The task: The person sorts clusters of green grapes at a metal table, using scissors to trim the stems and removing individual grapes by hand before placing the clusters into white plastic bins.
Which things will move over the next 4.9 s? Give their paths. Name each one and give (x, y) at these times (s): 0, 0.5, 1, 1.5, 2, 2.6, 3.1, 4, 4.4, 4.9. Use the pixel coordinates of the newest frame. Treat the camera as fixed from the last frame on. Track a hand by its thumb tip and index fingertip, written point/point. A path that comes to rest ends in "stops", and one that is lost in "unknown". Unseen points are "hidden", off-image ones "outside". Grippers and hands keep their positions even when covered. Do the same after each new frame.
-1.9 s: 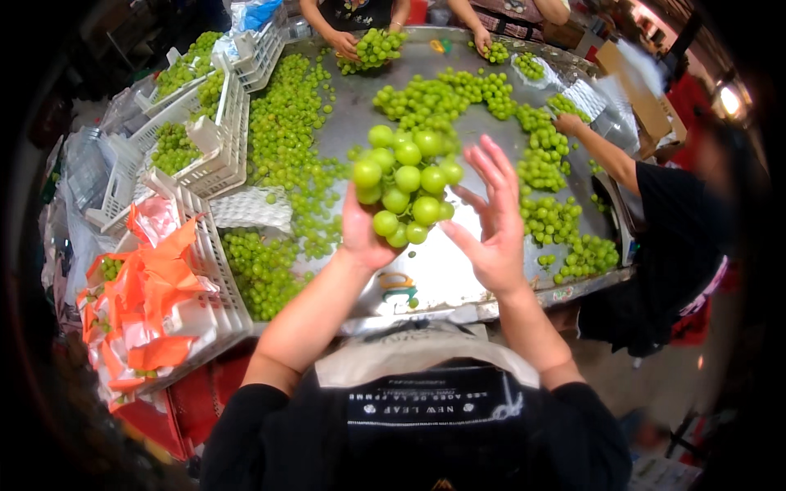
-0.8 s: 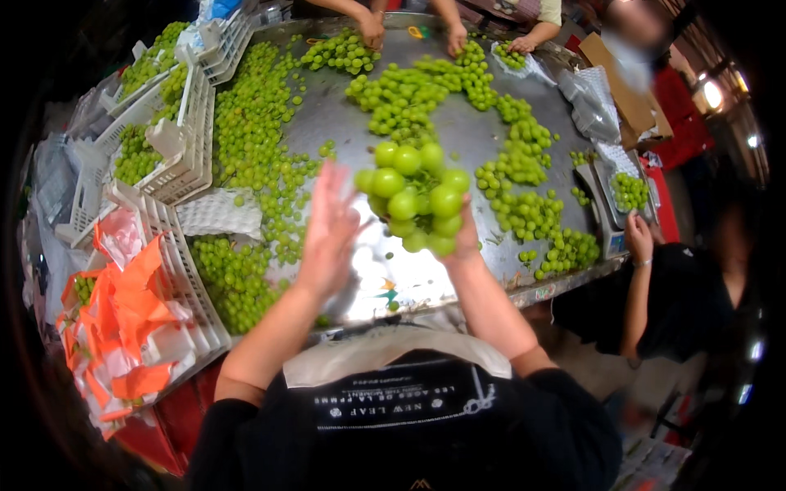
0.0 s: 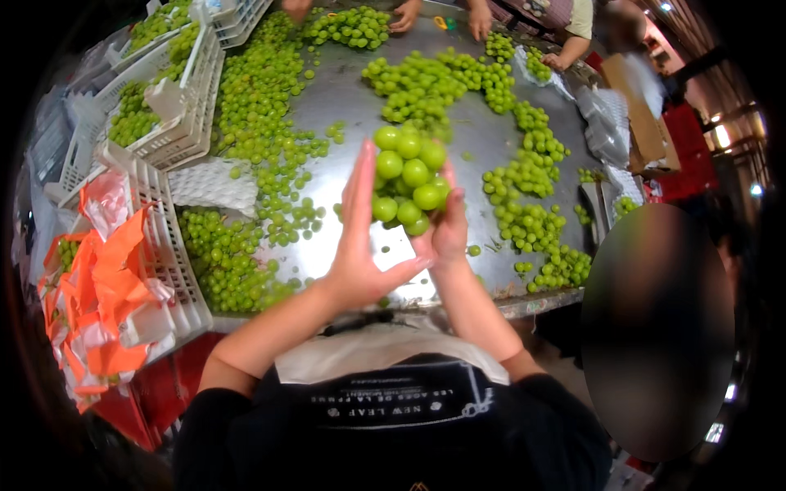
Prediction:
small green grape cluster: (408, 178) (440, 196) (436, 210) (482, 154) (482, 135) stops
tapered green grape cluster: hidden (395, 184) (395, 184) (395, 184) (395, 184) (408, 192) (382, 179) (407, 196) (420, 194) (455, 202)
left hand: (420, 252)/(365, 150) (392, 197)/(391, 160) (413, 184)/(416, 153) (316, 198)/(317, 185) (350, 214)/(350, 202) (387, 211)/(384, 181) (357, 176)/(374, 149) (368, 184)/(415, 199) (375, 199)/(412, 202) (425, 261)/(410, 179)
right hand: (461, 187)/(432, 144) (469, 182)/(429, 159) (460, 189)/(420, 171) (509, 149)/(489, 144) (500, 142)/(508, 146) (430, 187)/(405, 185) (451, 170)/(393, 192) (446, 167)/(427, 150) (466, 178)/(451, 152) (503, 172)/(449, 146)

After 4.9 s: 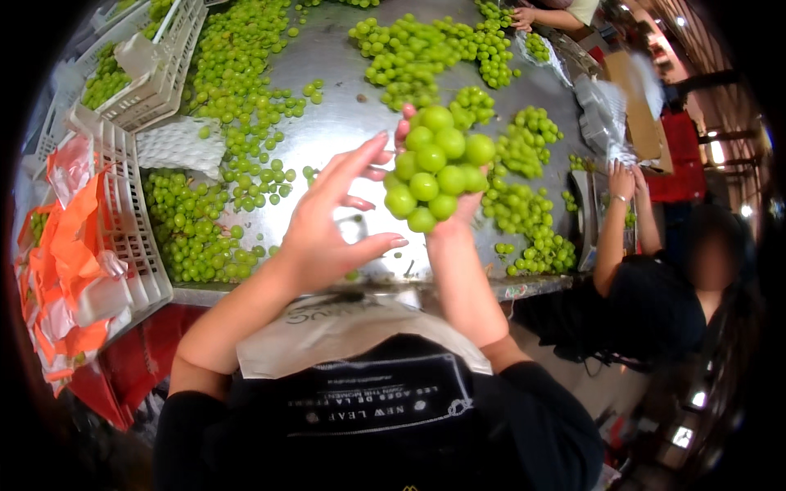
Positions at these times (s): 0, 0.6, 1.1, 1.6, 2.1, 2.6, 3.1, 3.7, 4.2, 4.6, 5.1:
tapered green grape cluster: (436, 166) (432, 142) (425, 145) (409, 155) (395, 171) (401, 175) (415, 181) (526, 116) (536, 128) hidden hidden
orange and white paper bag: hidden hidden hidden hidden hidden hidden hidden hidden hidden (57, 347) (98, 322)
crumpled orange paper wrapper: (71, 245) (71, 245) (71, 245) (71, 245) (71, 245) (71, 245) (71, 245) (71, 245) (71, 245) (91, 236) (79, 242)
left hand: (396, 234)/(384, 136) (410, 219)/(390, 151) (385, 192)/(383, 154) (382, 174)/(375, 138) (389, 175)/(385, 141) (382, 188)/(390, 152) (368, 166)/(378, 148) (299, 191)/(295, 161) unknown
right hand: (492, 140)/(433, 106) (549, 148)/(476, 89) (488, 146)/(435, 118) (463, 143)/(416, 122) (437, 155)/(395, 138) (430, 158)/(395, 141) (427, 167)/(399, 153) (538, 110)/(527, 105) (501, 99)/(519, 98) (446, 111)/(461, 89) (451, 120)/(459, 101)

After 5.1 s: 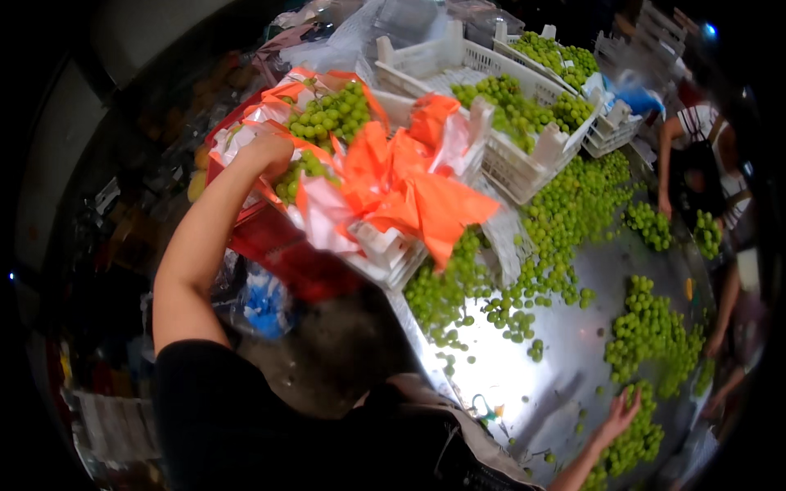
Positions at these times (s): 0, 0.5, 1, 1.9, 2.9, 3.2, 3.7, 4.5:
large green grape cluster: (301, 176) (331, 157) (382, 89) (429, 20) (575, 380) (562, 400) stops
orange and white paper bag: (317, 209) (326, 223) (360, 121) (361, 87) (478, 279) (483, 279) (530, 326) (377, 195)
left hand: (268, 173)/(273, 170) (311, 138)/(303, 136) (342, 54)/(334, 58) outside (561, 376)/(552, 378) (518, 329)/(533, 320) (495, 346)/(510, 343) (371, 185)/(407, 177)
right hand: (624, 399)/(638, 390) (613, 404)/(626, 393) (571, 398)/(585, 385) (586, 388)/(598, 372) (594, 414)/(577, 396) (577, 408)/(579, 401) (559, 390)/(566, 370) (611, 418)/(614, 393)

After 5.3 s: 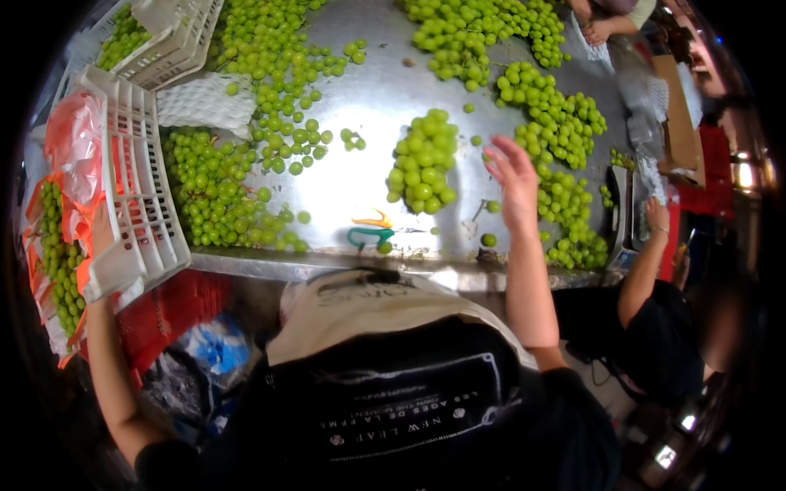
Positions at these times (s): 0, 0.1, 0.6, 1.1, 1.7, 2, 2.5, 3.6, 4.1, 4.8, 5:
large green grape cluster: (424, 161) (424, 161) (424, 161) (424, 161) (408, 150) (410, 149) (409, 149) (410, 144) (420, 142) stops
green and yellow scissors: (372, 230) (372, 230) (372, 230) (372, 230) (381, 231) (361, 225) (387, 193) (399, 185) (385, 186) stops
left hand: (120, 245)/(122, 223) (119, 246)/(122, 225) (115, 234)/(118, 213) (169, 266)/(159, 229) (368, 229)/(383, 216) (356, 240)/(360, 220) (383, 188)/(380, 199) (408, 175)/(394, 187) (401, 169)/(395, 185) (405, 159)/(413, 173) (398, 162)/(404, 178)
right hand: (494, 153)/(496, 137) (479, 157)/(484, 141) (448, 154)/(450, 144) (451, 173)/(451, 166) (413, 174)/(439, 119) (429, 169)/(434, 151) (435, 166)/(430, 151) (429, 168)/(419, 141) (379, 227)/(406, 151) (382, 189)/(399, 150) (377, 196)/(394, 150)

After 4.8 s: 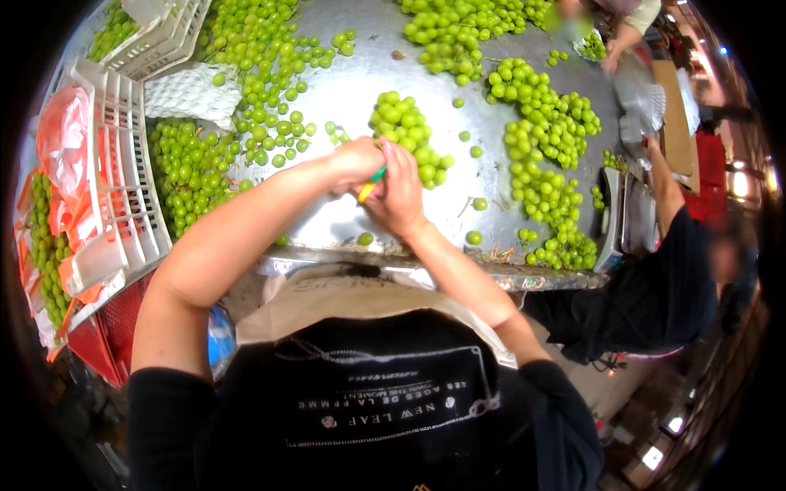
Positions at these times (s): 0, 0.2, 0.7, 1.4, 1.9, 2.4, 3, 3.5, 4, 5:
large green grape cluster: (409, 136) (409, 136) (405, 141) (443, 173) (392, 149) (400, 139) (443, 141) (380, 119) (409, 128) (390, 231)
green and yellow scissors: (372, 183) (371, 181) hidden hidden hidden hidden hidden hidden hidden (313, 200)
left hand: (391, 153)/(398, 167) (384, 156)/(389, 173) (335, 207)/(337, 193) (393, 219)/(406, 167) (357, 96)/(405, 103) (352, 116)/(393, 118) (382, 163)/(385, 142) (348, 86)/(395, 84) (376, 126)/(383, 94) (309, 218)/(311, 193)
right hand: (366, 183)/(384, 144) (361, 190)/(379, 144) (413, 182)/(437, 136) (467, 187)/(430, 159) (476, 158)/(410, 158) (485, 153)/(428, 100) (500, 141)/(451, 112) (531, 157)/(441, 119) (438, 168)/(441, 121) (420, 217)/(382, 191)

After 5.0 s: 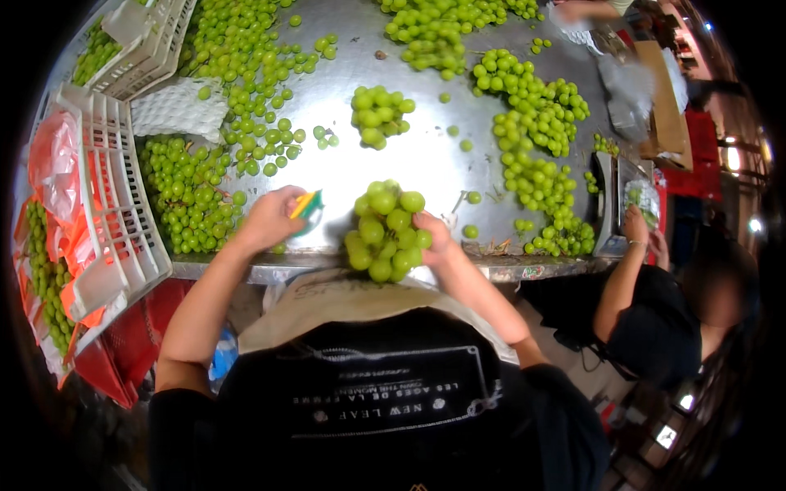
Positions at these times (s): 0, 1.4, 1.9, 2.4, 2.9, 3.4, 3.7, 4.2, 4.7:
large green grape cluster: (386, 231) (413, 201) (409, 165) (389, 150) (428, 130) (388, 114) (382, 111) (401, 108) (430, 129)
green and yellow scissors: (307, 206) (302, 207) (289, 220) (289, 220) (289, 220) (289, 220) (289, 220) (289, 220) hidden
left hand: (305, 224)/(304, 200) (297, 222)/(306, 196) (386, 199)/(381, 130) (343, 130)/(388, 126) (355, 119)/(374, 147) (353, 66)/(389, 65) (345, 71)/(386, 75) (374, 62)/(402, 72) (404, 87)/(413, 85)
right hand: (415, 215)/(374, 192) (442, 181)/(400, 174) (403, 192)/(448, 130) (462, 148)/(456, 74) (469, 110)/(420, 88) (479, 112)/(407, 107) (488, 118)/(412, 115) (482, 131)/(427, 120) (499, 127)/(437, 99)

